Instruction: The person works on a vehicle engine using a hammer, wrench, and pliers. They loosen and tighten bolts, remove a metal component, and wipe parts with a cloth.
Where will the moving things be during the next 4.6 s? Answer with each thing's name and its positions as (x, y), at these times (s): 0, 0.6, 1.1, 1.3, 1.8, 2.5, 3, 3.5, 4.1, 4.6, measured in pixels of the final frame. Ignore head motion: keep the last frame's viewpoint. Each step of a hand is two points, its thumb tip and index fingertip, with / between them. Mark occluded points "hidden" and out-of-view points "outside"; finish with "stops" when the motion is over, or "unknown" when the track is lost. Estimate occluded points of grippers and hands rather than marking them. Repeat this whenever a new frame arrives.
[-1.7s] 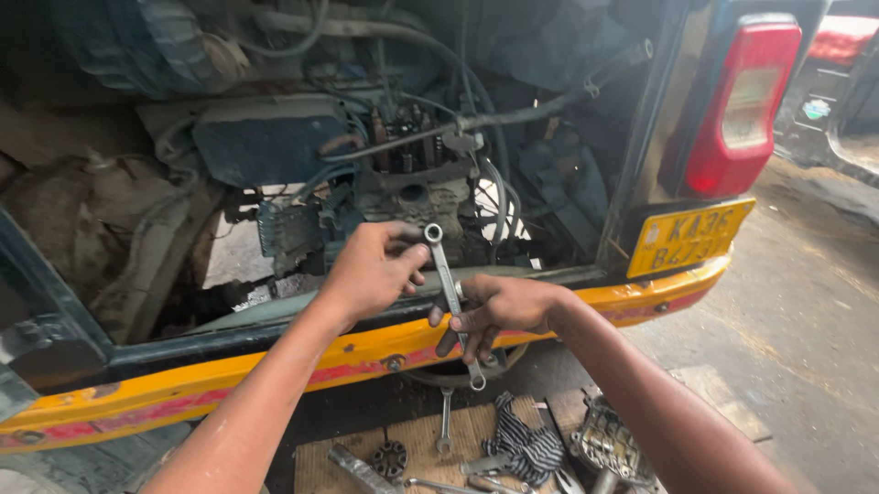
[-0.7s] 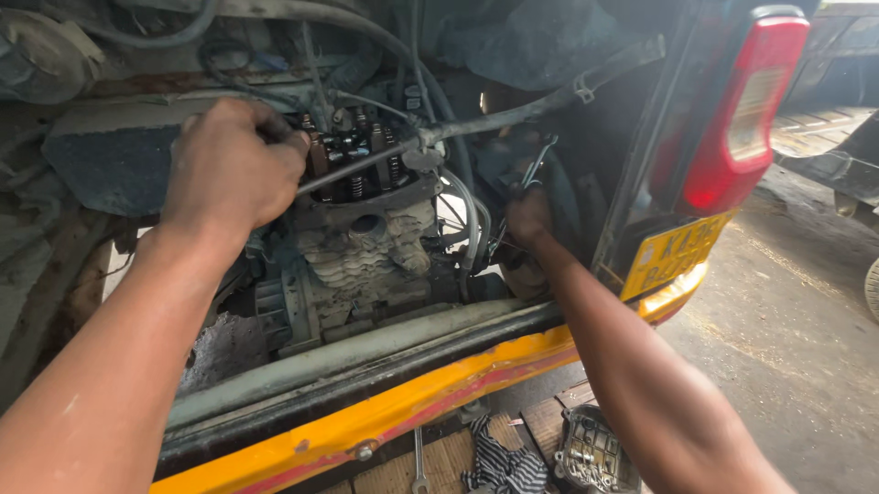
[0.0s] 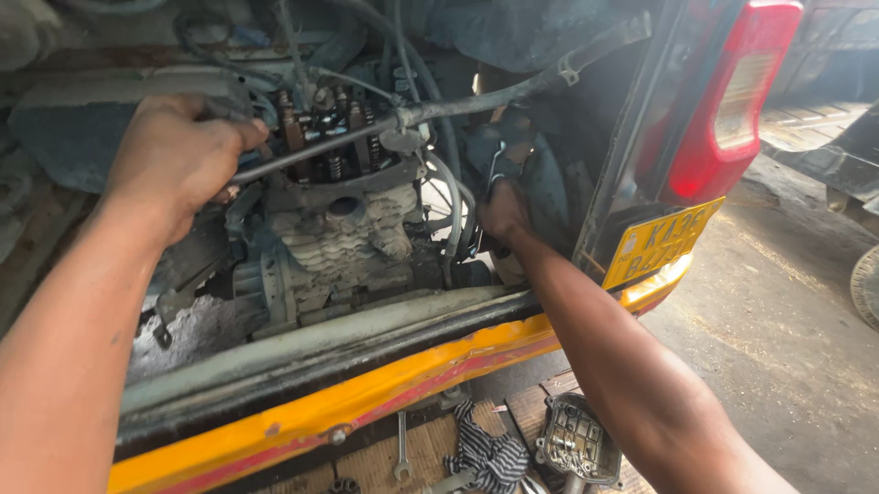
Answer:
long silver ring wrench: (493, 178) (506, 223) (509, 216) (499, 209) (363, 304) (357, 294) stops
left hand: (260, 126)/(247, 134) (252, 123)/(215, 136) (503, 265)/(466, 209) (476, 254)/(477, 230) (318, 318)/(314, 263) (320, 312)/(321, 283) (321, 309)/(315, 266) (324, 310)/(320, 288) stops
right hand: (479, 204)/(491, 195) (517, 206)/(522, 202) (545, 154)/(523, 169) (543, 155)/(502, 175) (477, 236)/(473, 218) (456, 253)/(449, 254) (450, 244)/(448, 241) (452, 246)/(456, 240) (445, 238)/(449, 239) (442, 235)/(450, 239)

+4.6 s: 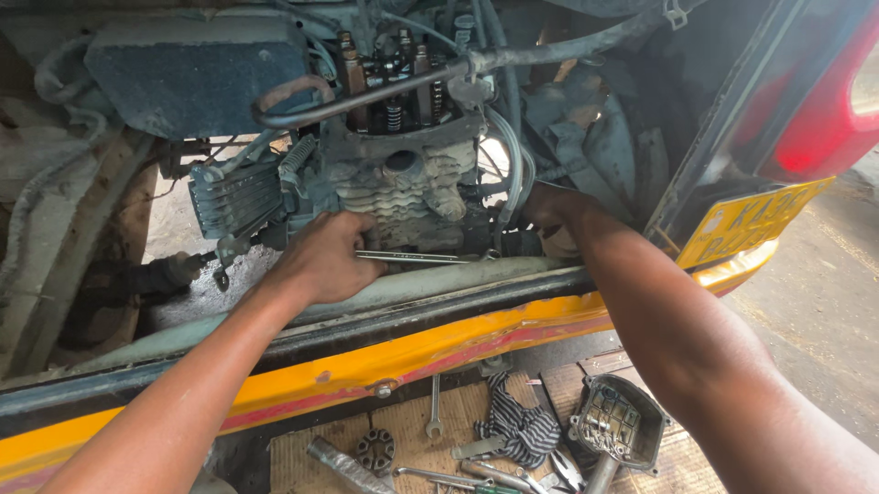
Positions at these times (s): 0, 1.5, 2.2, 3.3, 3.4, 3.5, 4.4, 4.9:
left hand: (384, 268)/(376, 250) (381, 267)/(378, 250) (380, 270)/(381, 245) (380, 269)/(378, 249) (380, 268)/(376, 252) (382, 270)/(380, 249) (384, 270)/(387, 240) (385, 271)/(388, 231)
right hand: (495, 206)/(502, 212) (507, 223)/(505, 204) (493, 214)/(496, 207) (519, 190)/(540, 186) (519, 196)/(538, 190) (518, 195)/(539, 185) (520, 214)/(535, 195) (522, 256)/(527, 250)

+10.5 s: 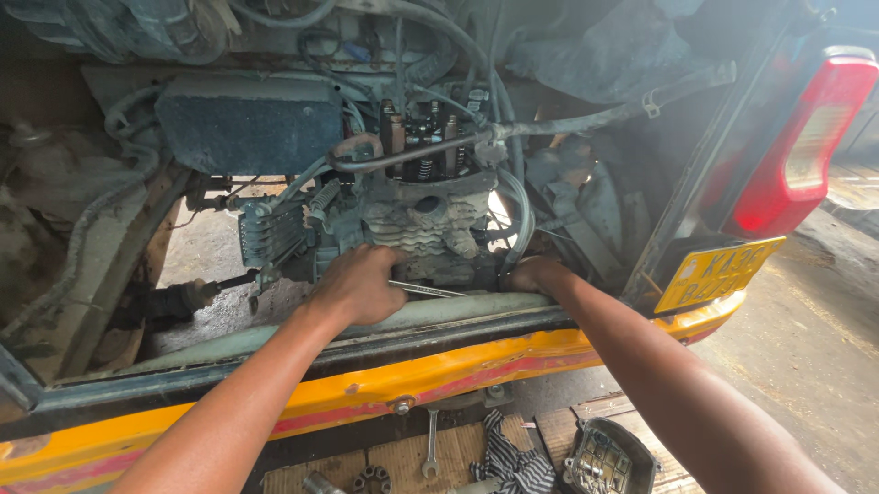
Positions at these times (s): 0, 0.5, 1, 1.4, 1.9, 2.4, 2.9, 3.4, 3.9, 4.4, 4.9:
right hand: (500, 286)/(509, 283) (506, 290)/(505, 287) (502, 291)/(506, 290) (503, 289)/(507, 288) (498, 297)/(499, 298) (513, 281)/(509, 276) (528, 253)/(515, 256) (536, 217)/(539, 225) (528, 221)/(524, 229) (528, 236)/(534, 243) (555, 226)/(557, 226)

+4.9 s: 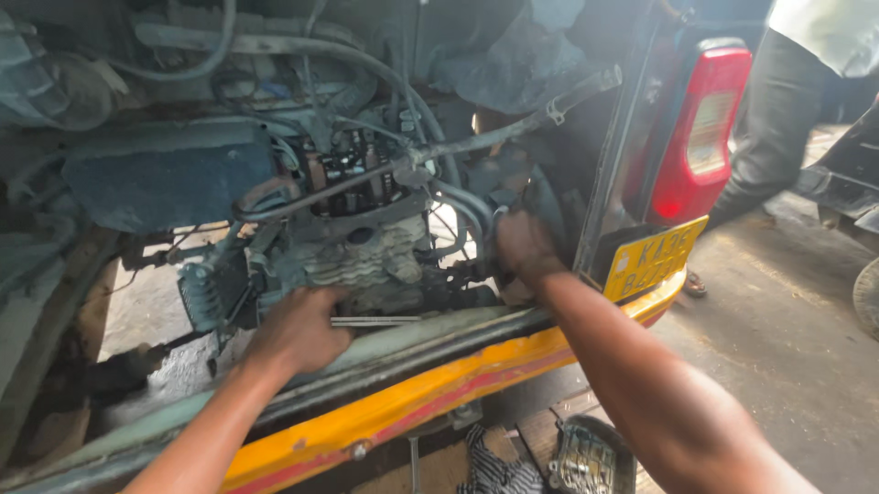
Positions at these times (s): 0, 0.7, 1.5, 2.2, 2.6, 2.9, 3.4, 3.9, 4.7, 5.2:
long silver ring wrench: (368, 321) (375, 321) (482, 434) outside outside outside outside hidden hidden hidden
black and white striped cloth: (497, 469) (497, 469) (497, 469) (497, 469) (487, 473) (467, 451) (436, 476) (348, 335) (504, 244) (496, 292)
left hand: (341, 334)/(351, 300) (350, 333)/(357, 298) (448, 448)/(449, 439) outside/(462, 490) outside/(420, 478) (449, 428)/(479, 445) (426, 424)/(456, 449) (313, 270)/(386, 320) (197, 242)/(188, 244) (225, 296)/(184, 289)
right hand: (505, 237)/(507, 236) (467, 267)/(488, 252) (533, 477)/(519, 454) (578, 454)/(570, 443) (522, 477)/(517, 471) (475, 432)/(474, 443) (447, 480)/(444, 465) (352, 378)/(347, 295) (519, 185)/(510, 185) (458, 244)/(486, 236)

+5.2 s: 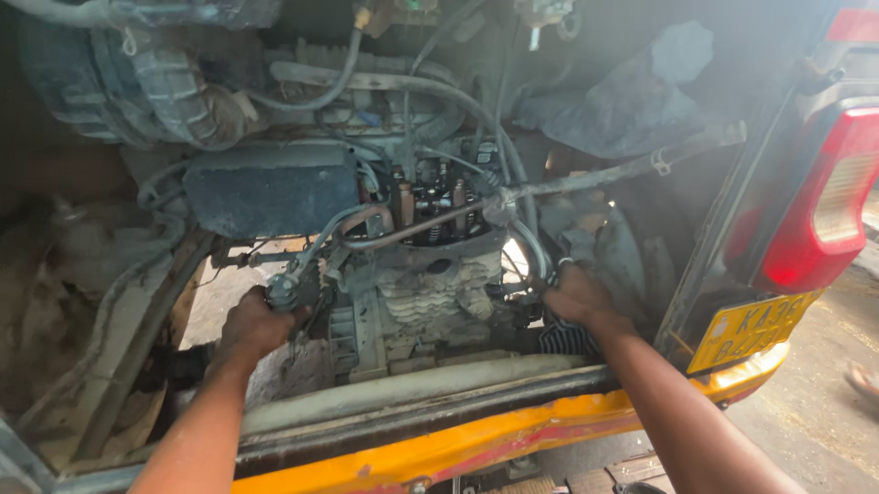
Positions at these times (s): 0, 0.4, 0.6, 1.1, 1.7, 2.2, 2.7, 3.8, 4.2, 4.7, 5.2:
black and white striped cloth: (566, 333) (561, 332) (566, 332) (573, 307) (589, 314) (591, 331) (571, 305) (560, 294) (563, 304) (562, 285) (562, 296)
finned metal oil cooler with hoses: (295, 292) (294, 291) (299, 296) (313, 305) (305, 308) (306, 300) (286, 296) (284, 349) (281, 348) (291, 312) (269, 320)
left hand: (310, 312)/(274, 300) (301, 312)/(277, 306) (313, 309)/(280, 311) (335, 323)/(289, 322) (329, 322)/(284, 317) (327, 314)/(289, 309) (305, 306)/(269, 308) (252, 265)/(252, 285) (279, 279)/(288, 285) (272, 236)/(285, 241) (261, 252)/(272, 256)
right hand: (530, 281)/(558, 275) (538, 273)/(557, 274) (545, 275)/(563, 267) (558, 241)/(566, 242) (563, 265)/(583, 245) (541, 287)/(557, 280) (551, 249)/(568, 248) (521, 228)/(536, 217) (516, 236)/(534, 233) (522, 222)/(538, 223) (520, 250)/(531, 242)

